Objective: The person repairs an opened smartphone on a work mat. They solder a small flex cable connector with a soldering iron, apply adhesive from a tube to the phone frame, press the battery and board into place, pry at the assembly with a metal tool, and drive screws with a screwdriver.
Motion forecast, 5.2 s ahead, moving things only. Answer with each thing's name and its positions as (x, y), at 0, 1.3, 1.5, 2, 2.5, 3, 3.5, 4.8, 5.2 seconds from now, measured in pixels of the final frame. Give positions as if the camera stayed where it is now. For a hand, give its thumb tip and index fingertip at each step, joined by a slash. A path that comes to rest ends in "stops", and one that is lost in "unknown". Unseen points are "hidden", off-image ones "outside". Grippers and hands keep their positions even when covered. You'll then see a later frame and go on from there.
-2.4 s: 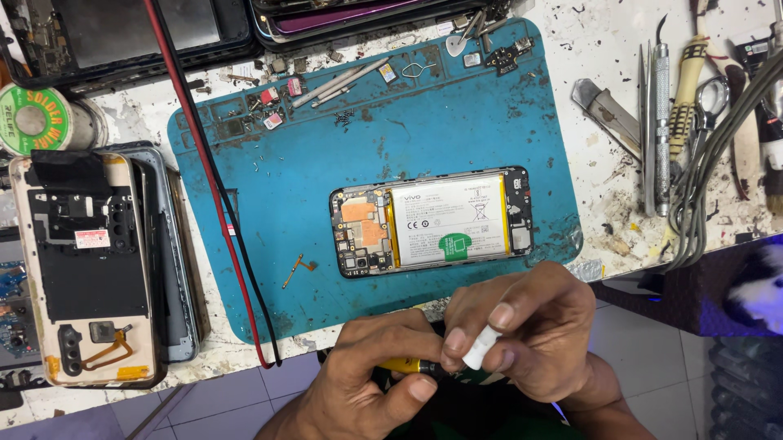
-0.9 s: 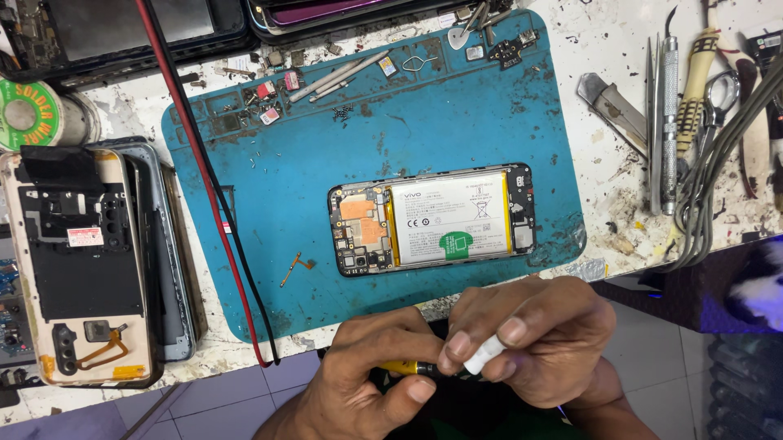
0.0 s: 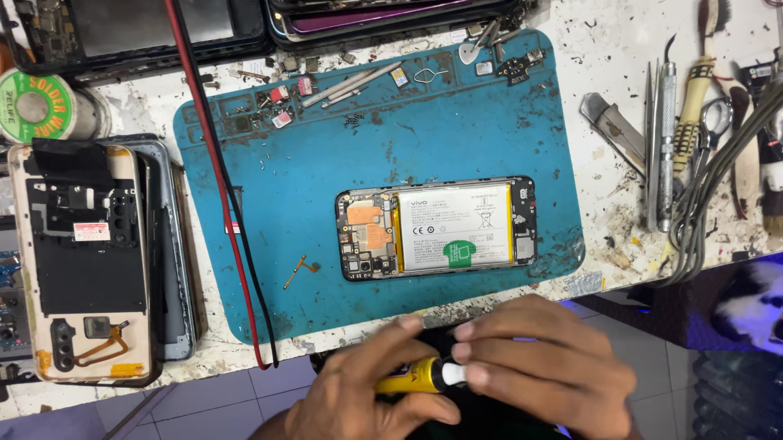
yellow T-7000 glue tube: (401, 380) (492, 392) (478, 401) (668, 91) (651, 93) (632, 96) stops
white glue cap: (455, 374) (519, 385) hidden hidden hidden hidden (642, 156) hidden hidden
small orange flex cable: (298, 269) (298, 269) (298, 269) (316, 261) (312, 267) (343, 301) (395, 354) (416, 365) (415, 328)
left hand: (450, 415)/(411, 324) (470, 421)/(475, 360) (484, 369)/(446, 348) (321, 306)/(299, 289) (322, 292)/(304, 285) (346, 315)/(326, 310) (424, 361)/(389, 356) (432, 383)/(394, 361) (423, 347)/(380, 334)
right hand: (481, 397)/(481, 353) (531, 384)/(547, 370) (565, 371)/(553, 356) (696, 197)/(670, 187) (680, 198)/(695, 171) (553, 342)/(585, 262) (442, 352)/(474, 312) (452, 379)/(441, 313) (448, 338)/(456, 327)

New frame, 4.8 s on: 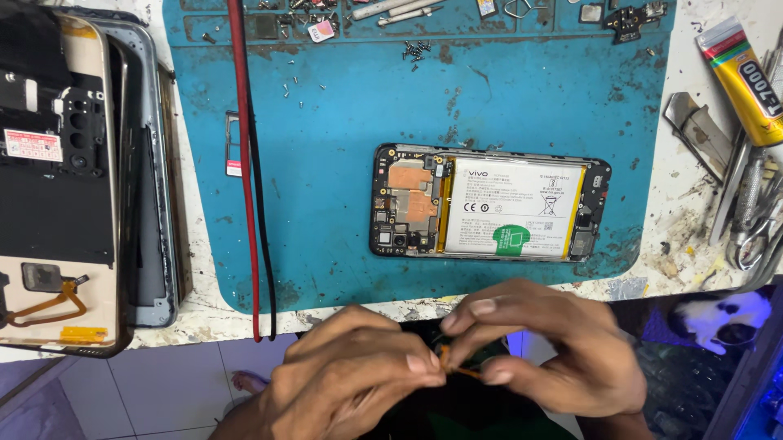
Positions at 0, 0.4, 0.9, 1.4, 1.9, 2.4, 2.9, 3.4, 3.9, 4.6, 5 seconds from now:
small orange flex cable: (453, 364) (449, 320) (455, 301) (460, 279) (465, 282) (465, 289) (466, 293) (464, 299) stops
left hand: (448, 372)/(416, 349) (442, 332)/(404, 318) (453, 343)/(415, 312) (469, 352)/(446, 285) (476, 343)/(445, 277) (481, 345)/(445, 273) (481, 352)/(445, 277) (480, 358)/(442, 280) (486, 359)/(446, 282) (484, 360)/(440, 282) (477, 360)/(438, 277)
right hand: (470, 370)/(476, 302) (464, 323)/(483, 316) (473, 294)/(489, 288) (477, 292)/(480, 271) (495, 307)/(493, 282) (494, 318)/(492, 293) (489, 330)/(490, 302) (489, 327)/(492, 307) (492, 327)/(495, 311) (490, 324)/(487, 310) (490, 326)/(488, 311)

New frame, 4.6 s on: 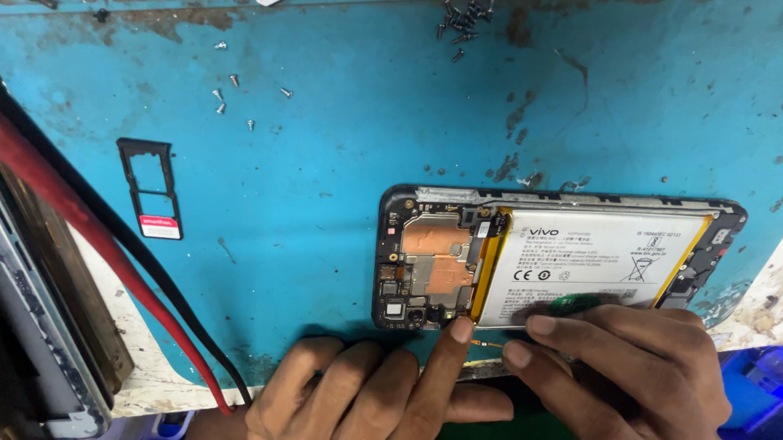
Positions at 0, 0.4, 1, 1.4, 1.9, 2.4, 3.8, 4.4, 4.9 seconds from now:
small orange flex cable: (486, 343) (485, 343) (482, 327) (485, 343) (485, 343) hidden (539, 436) (540, 424) (533, 429)
opened Vivo smartphone: (551, 262) (551, 262) (551, 262) (551, 262) (543, 255) (576, 334) (543, 380) (539, 369) (537, 368)
left hand: (506, 408)/(459, 321) (497, 403)/(457, 312) (486, 395)/(444, 311) (471, 389)/(469, 303) (429, 333)/(419, 206) (473, 398)/(474, 316) outside (485, 417)/outside (483, 415)/(506, 431)
right hand: (512, 352)/(514, 351) (513, 353)/(515, 351) (511, 346)/(523, 331) (521, 362)/(601, 304) (560, 305)/(621, 249) (620, 293)/(627, 300) outside/(598, 424) outside/(580, 434) outside

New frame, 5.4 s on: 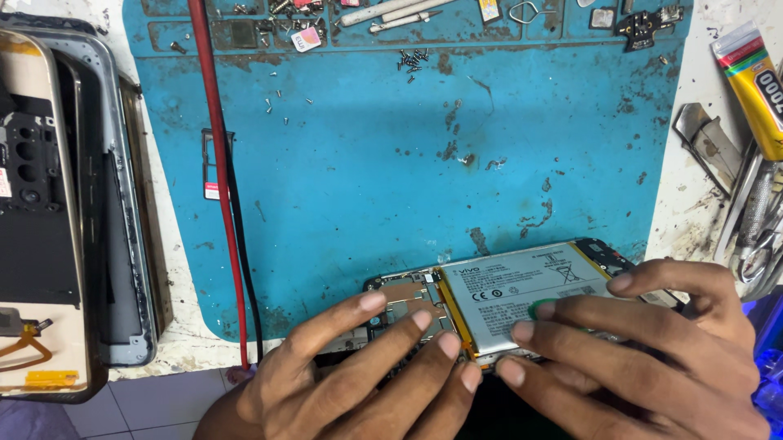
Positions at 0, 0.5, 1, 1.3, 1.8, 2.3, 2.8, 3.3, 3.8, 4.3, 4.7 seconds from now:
small orange flex cable: (487, 364) hidden hidden hidden (505, 365) hidden hidden hidden hidden hidden (500, 346)
opened Vivo smartphone: (489, 306) (491, 307) (490, 306) (490, 306) (489, 307) (478, 310) (420, 282) (502, 293) (503, 295) (495, 291) (489, 294)
long metal tweezers: (738, 202) (738, 202) (738, 202) (738, 202) (738, 202) (738, 202) (709, 181) outside (751, 288) (696, 415) (675, 356)
left hand: (441, 355)/(468, 361) (451, 359)/(467, 366) (463, 356)/(473, 368) (470, 360)/(482, 369) (467, 363)/(467, 369) (417, 357)/(414, 359) (369, 328)/(375, 327) (456, 343)/(469, 345) (465, 341)/(474, 352) (446, 347)/(471, 354) (469, 353)/(481, 362)
right hand: (526, 357)/(504, 370) (511, 347)/(515, 380) (521, 350)/(500, 364) (521, 361)/(507, 372) (527, 367)/(544, 364) (522, 403)/(554, 411) (681, 250)/(728, 233) (768, 249)/outside (735, 270)/(733, 258) (721, 434)/(671, 378) (637, 374)/(621, 344)

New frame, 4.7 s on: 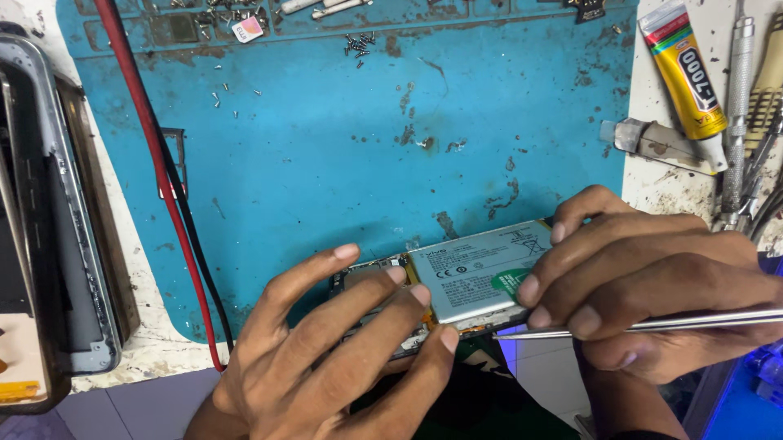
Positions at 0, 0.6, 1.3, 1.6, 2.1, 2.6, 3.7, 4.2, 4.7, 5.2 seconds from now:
long metal tweezers: (648, 325) (639, 325) (638, 328) (633, 325) (639, 329) (631, 331) (639, 325) (626, 343) (618, 343) (632, 388)
right hand: (614, 347)/(597, 318) (603, 330)/(599, 317) (597, 335)/(596, 326) (562, 339)/(562, 322) (606, 348)/(595, 323) (583, 356)/(572, 321) (579, 342)/(571, 317) (599, 360)/(591, 326) (583, 365)/(576, 332) (558, 387)/(570, 380)

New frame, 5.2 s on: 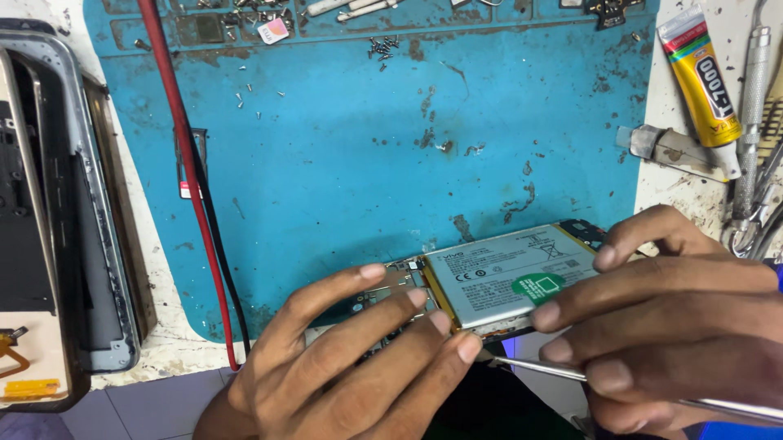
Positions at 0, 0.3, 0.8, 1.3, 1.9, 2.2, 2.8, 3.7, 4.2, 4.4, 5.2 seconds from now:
long metal tweezers: (648, 392) (635, 394) (624, 394) (619, 395) (616, 397) (618, 395) (616, 399) (626, 393) (643, 384) (638, 389) (644, 386)
left hand: (460, 347)/(473, 343) (451, 348)/(454, 348) (453, 352)/(426, 367) (454, 367)/(439, 366) (454, 369)/(446, 376) (456, 380)/(450, 370) (456, 345)/(451, 362) (448, 341)/(437, 344) (449, 342)/(438, 357) (450, 341)/(437, 356) (443, 343)/(434, 360)
right hand: (572, 391)/(584, 384) (577, 422)/(588, 387) (572, 416)/(574, 384) (563, 412)/(563, 381) (557, 410)/(560, 382) (556, 412)/(565, 376) (550, 408)/(557, 384) (568, 411)/(572, 384) (584, 388)/(600, 377) (578, 399)/(589, 382) (583, 381)/(601, 378)

